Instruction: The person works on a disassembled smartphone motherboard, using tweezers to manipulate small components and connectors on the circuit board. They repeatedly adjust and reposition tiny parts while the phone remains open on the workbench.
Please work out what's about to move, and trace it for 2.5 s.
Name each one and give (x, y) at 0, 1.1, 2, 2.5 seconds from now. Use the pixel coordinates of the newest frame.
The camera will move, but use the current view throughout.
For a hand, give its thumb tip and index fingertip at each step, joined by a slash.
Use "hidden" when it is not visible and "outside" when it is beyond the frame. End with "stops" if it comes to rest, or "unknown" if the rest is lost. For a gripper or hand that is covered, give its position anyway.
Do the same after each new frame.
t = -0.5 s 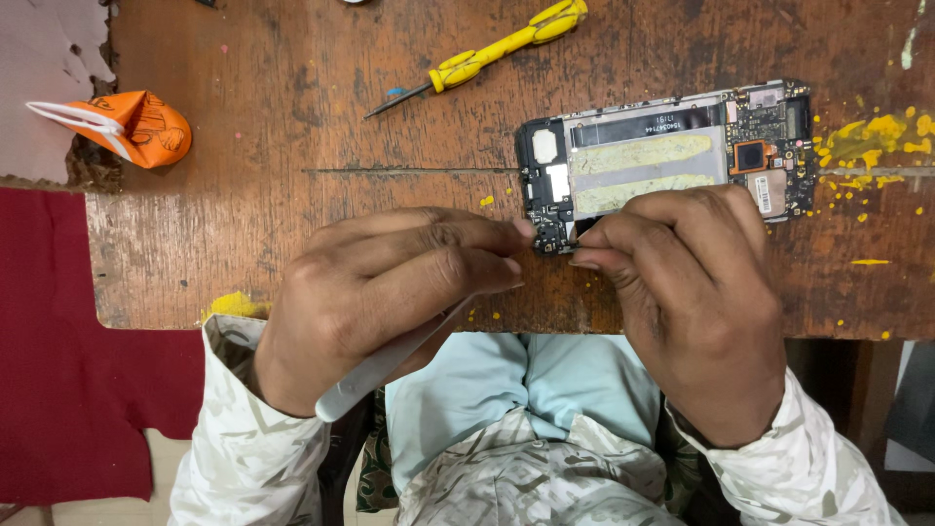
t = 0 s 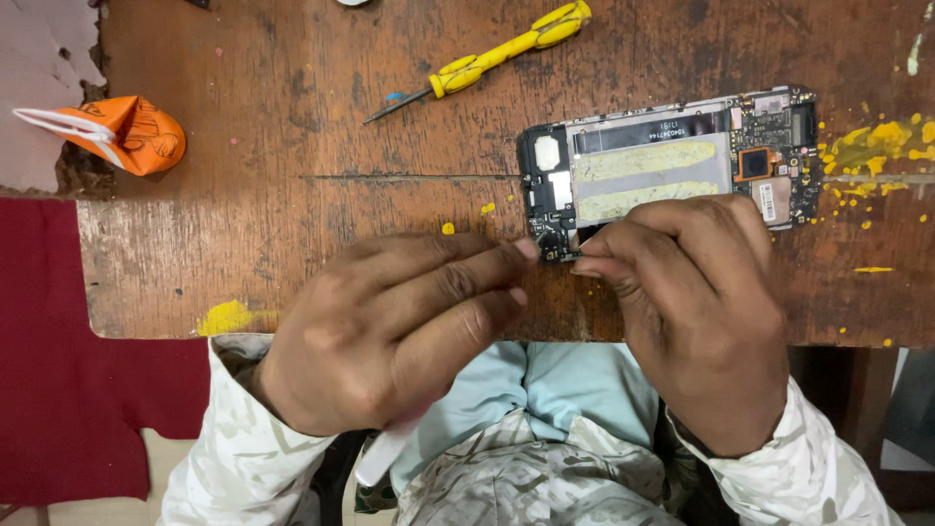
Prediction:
left hand: (491, 317)/(502, 287) (477, 330)/(495, 291) (497, 311)/(509, 286) (501, 304)/(505, 287)
right hand: (594, 260)/(602, 237) (566, 280)/(581, 225) (573, 274)/(571, 228) (571, 276)/(569, 230)

